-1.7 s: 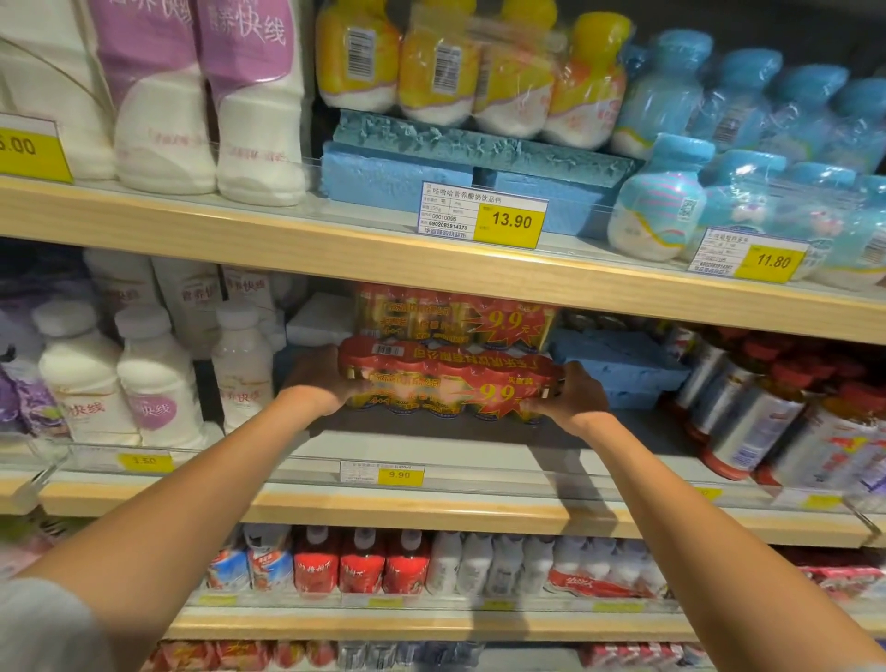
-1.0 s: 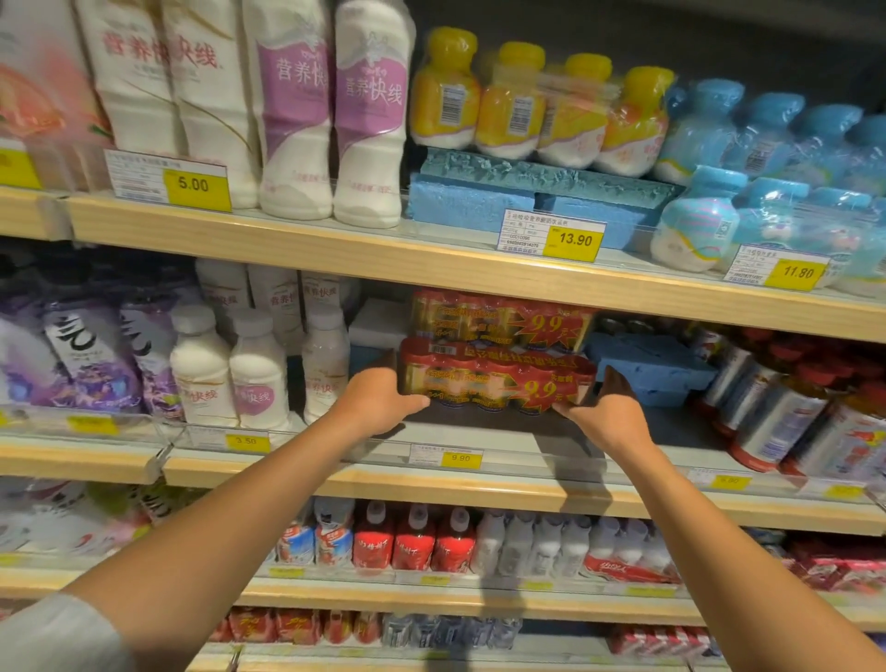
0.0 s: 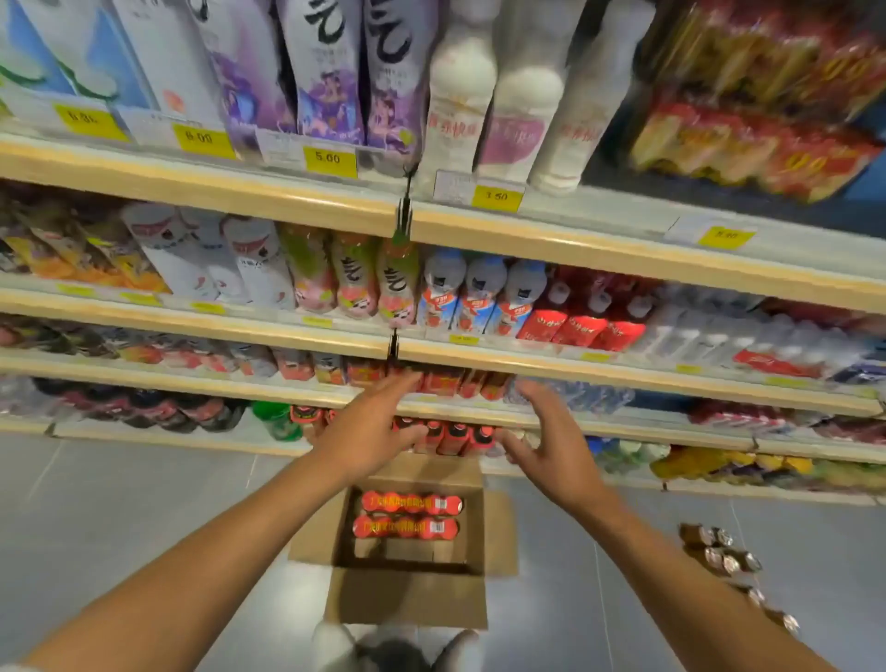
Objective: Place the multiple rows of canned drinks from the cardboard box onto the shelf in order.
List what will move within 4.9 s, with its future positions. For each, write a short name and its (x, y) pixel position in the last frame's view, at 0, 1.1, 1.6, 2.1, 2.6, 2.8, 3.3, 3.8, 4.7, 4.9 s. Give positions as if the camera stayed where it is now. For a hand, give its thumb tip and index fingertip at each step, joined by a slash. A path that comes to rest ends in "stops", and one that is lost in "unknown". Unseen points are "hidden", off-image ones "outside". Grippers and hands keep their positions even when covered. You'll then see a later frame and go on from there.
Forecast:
red shrink-wrapped row of cans: (406, 528) (406, 524) (405, 529) (408, 522) (423, 482) (429, 458) (404, 354) (566, 233) outside outside
left hand: (430, 426)/(420, 366) (373, 541)/(364, 519) (367, 536)/(361, 519) (366, 528)/(357, 511) (373, 500)/(360, 481) (364, 477)/(352, 447) (291, 342)/(247, 275) (368, 247)/(323, 164) (741, 180)/(705, 122) (721, 192)/(699, 160)
right hand: (498, 430)/(513, 385) (444, 549)/(452, 532) (434, 533)/(448, 523) (443, 539)/(452, 524) (474, 497)/(486, 483) (491, 486)/(509, 457) (543, 352)/(564, 328) (670, 267)/(696, 231) outside outside

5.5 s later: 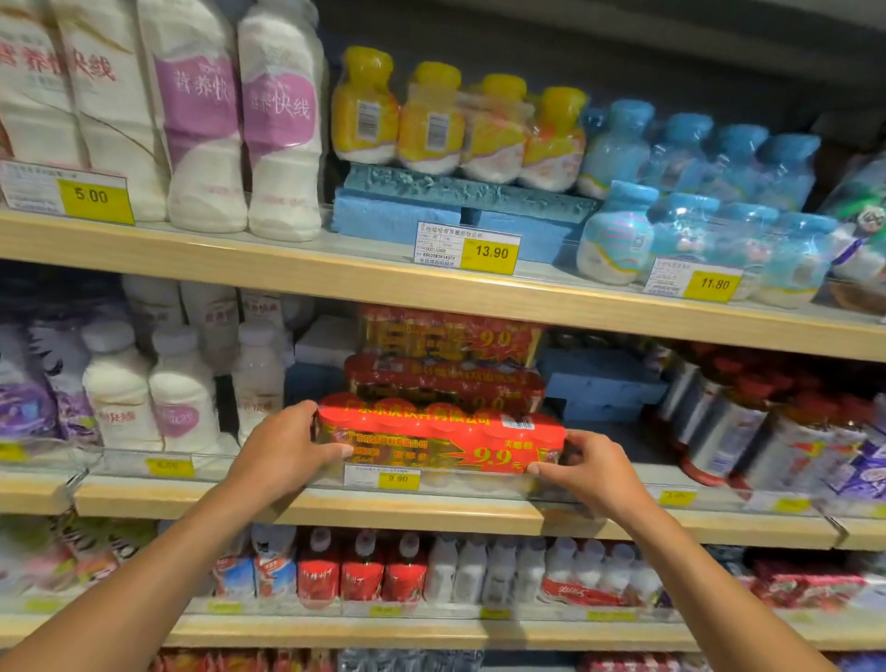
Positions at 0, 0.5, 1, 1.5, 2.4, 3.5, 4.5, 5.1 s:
red shrink-wrapped row of cans: (440, 443) (438, 432) (439, 427) (440, 422) (439, 418) (436, 428) stops
left hand: (357, 446)/(332, 432) (360, 434)/(336, 434) (359, 428)/(327, 436) (361, 421)/(320, 435) (355, 419)/(318, 408) outside/(130, 562) outside outside
right hand: (527, 470)/(537, 449) (523, 454)/(546, 454) (522, 448)/(541, 448) (522, 439)/(539, 432) (498, 445)/(542, 442) outside/(216, 581) outside outside

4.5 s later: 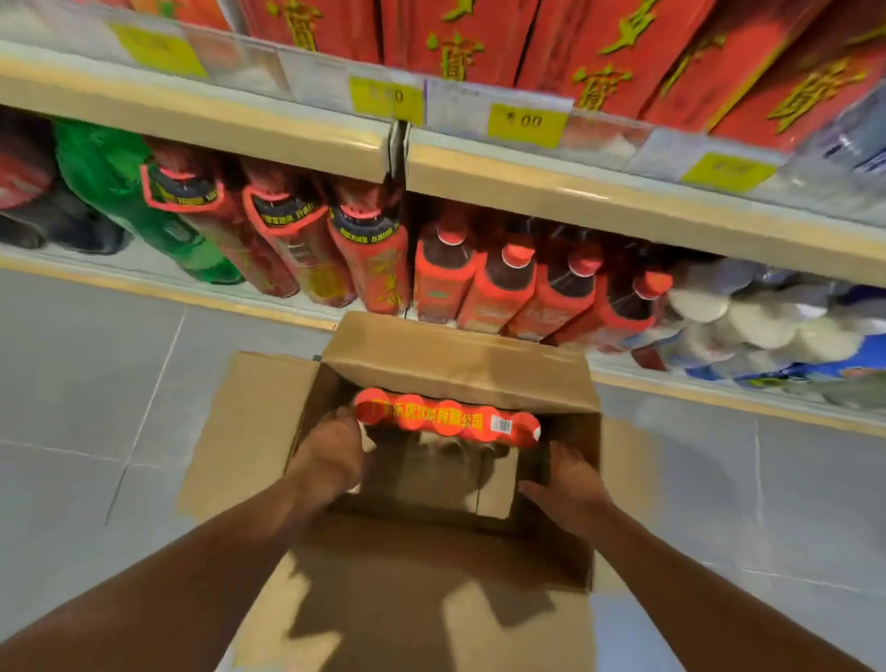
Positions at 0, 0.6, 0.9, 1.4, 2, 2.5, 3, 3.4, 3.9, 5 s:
red shrink-wrapped row of cans: (446, 418) (446, 415) (448, 430) (528, 498) hidden hidden hidden hidden hidden hidden
left hand: (373, 451)/(347, 415) (386, 425)/(364, 396) (378, 442)/(356, 411) (315, 548)/(308, 435) unknown
right hand: (519, 481)/(545, 446) (496, 444)/(517, 429) (508, 465)/(530, 441) (665, 560)/(685, 509) unknown

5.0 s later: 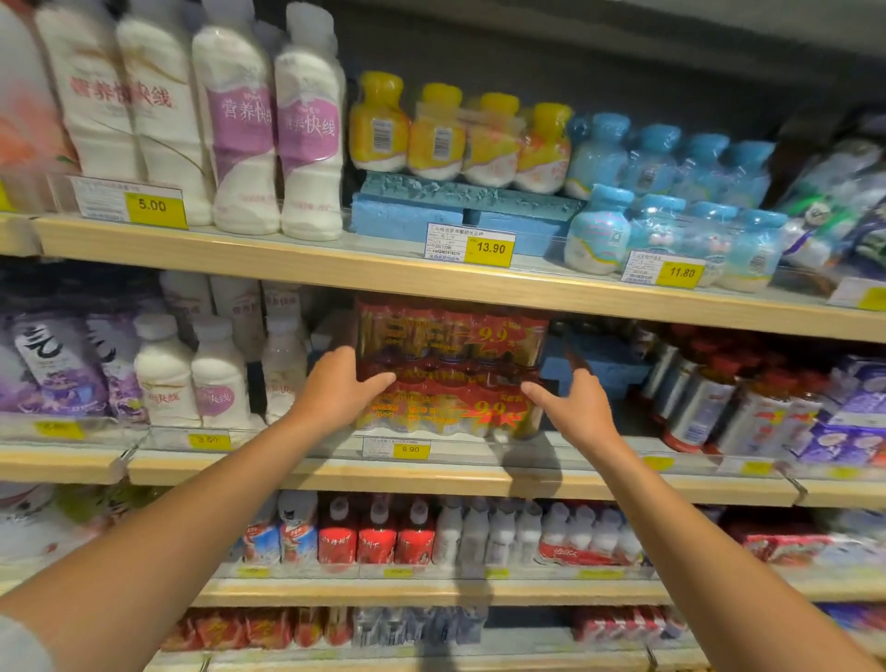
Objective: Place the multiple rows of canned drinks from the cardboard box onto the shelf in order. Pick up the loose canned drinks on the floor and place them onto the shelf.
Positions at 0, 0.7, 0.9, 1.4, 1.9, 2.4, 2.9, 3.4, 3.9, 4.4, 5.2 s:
gold drink can: hidden outside outside outside outside outside outside outside outside outside (768, 475)
gold drink can: hidden outside outside outside outside outside outside outside outside outside (866, 504)
left hand: (393, 373)/(366, 376) (502, 505)/(467, 411) (588, 533)/(551, 435) outside/(798, 592) outside outside outside outside outside outside (778, 488)/(754, 444)
right hand: (525, 383)/(571, 363) (644, 543)/(702, 482) (742, 599)/(810, 541) outside outside outside outside outside outside outside (874, 517)/(863, 468)

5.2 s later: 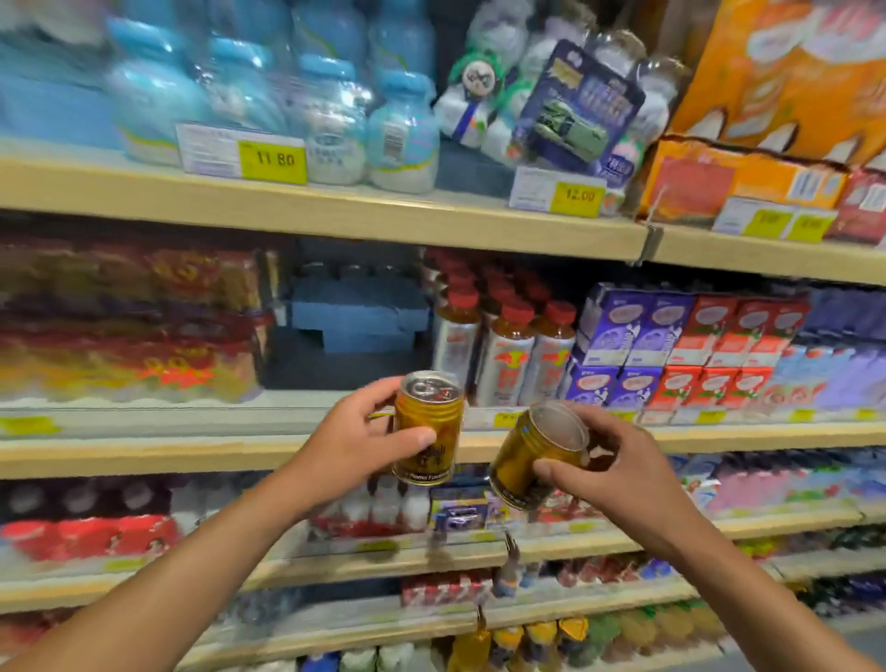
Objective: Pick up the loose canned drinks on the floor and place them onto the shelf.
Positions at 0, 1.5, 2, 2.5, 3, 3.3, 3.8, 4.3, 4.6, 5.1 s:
gold drink can: (428, 427) (350, 261) stops
gold drink can: (537, 454) (388, 267) stops
left hand: (431, 443)/(429, 390) (344, 278)/(337, 252) (345, 278)/(344, 266) (346, 276)/(336, 259) (355, 289)/(322, 256) (329, 318)/(316, 335) (433, 412)/(380, 349) (676, 560)/(663, 490) (688, 639)/(672, 582) outside
right hand: (535, 470)/(548, 411) (360, 245)/(391, 240) (369, 290)/(389, 276) (372, 291)/(394, 274) (353, 296)/(393, 276) (354, 323)/(375, 309) (460, 431)/(479, 362) (729, 562)/(737, 521) (773, 666)/(781, 637) outside

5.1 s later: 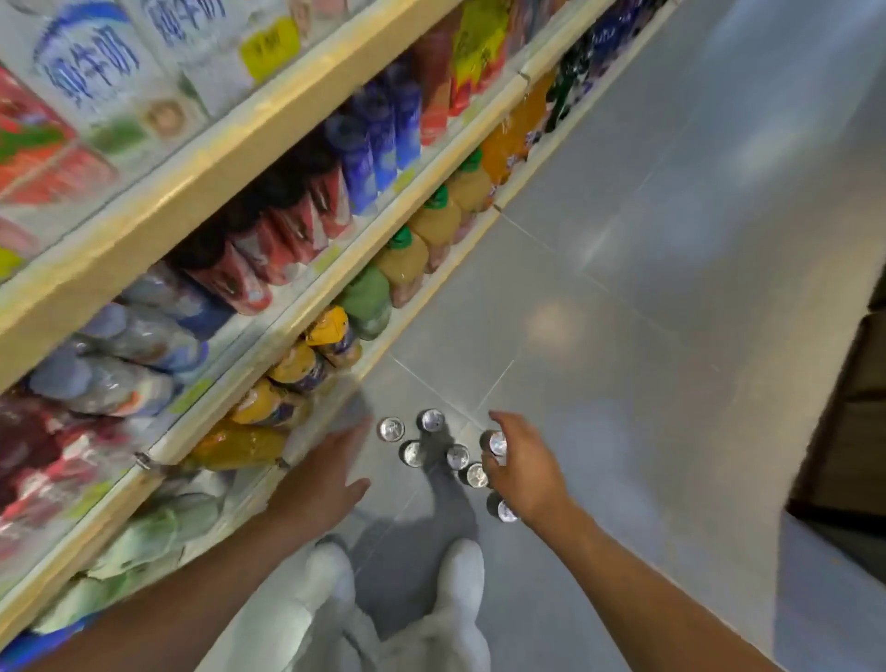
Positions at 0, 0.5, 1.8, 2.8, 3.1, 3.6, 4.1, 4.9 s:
gold drink can: (413, 453) (413, 453) (421, 434) hidden hidden hidden hidden hidden
left hand: (369, 474)/(358, 417) (382, 455)/(383, 426) (378, 442)/(382, 400) unknown
right hand: (486, 458)/(488, 419) (428, 479)/(432, 447) (420, 458)/(429, 421) unknown

